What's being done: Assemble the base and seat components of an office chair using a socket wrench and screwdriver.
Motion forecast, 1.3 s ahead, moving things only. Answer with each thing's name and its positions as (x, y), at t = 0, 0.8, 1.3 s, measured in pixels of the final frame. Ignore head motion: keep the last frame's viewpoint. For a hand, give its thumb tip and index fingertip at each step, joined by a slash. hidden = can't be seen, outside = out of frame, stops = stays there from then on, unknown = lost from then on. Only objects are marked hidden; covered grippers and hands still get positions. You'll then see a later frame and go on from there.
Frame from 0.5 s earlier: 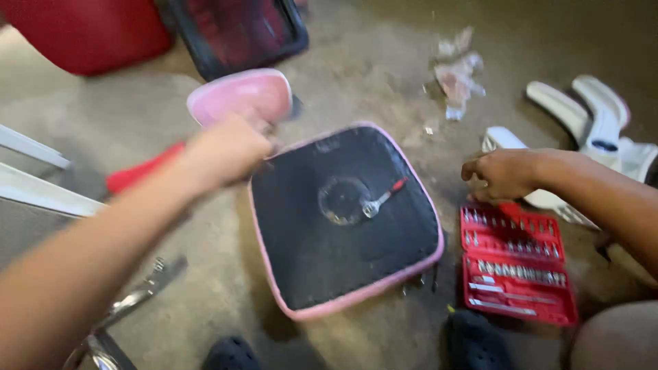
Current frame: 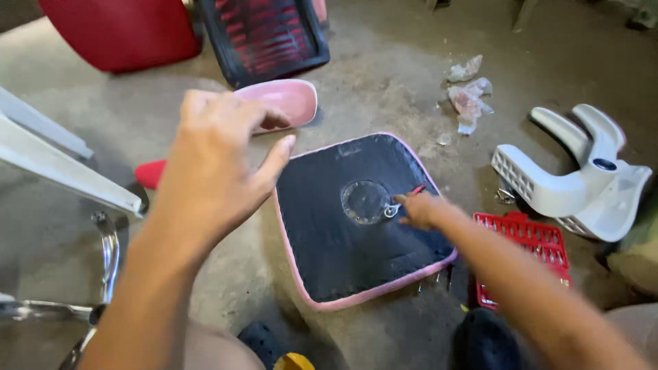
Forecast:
red-handled ratchet wrench: (404, 201) (446, 203) (458, 208)
left hand: (287, 139)/(278, 124) (260, 203)/(257, 189) (262, 233)/(246, 214)
right hand: (402, 227)/(395, 205) (445, 214)/(444, 210) (418, 223)/(450, 228)

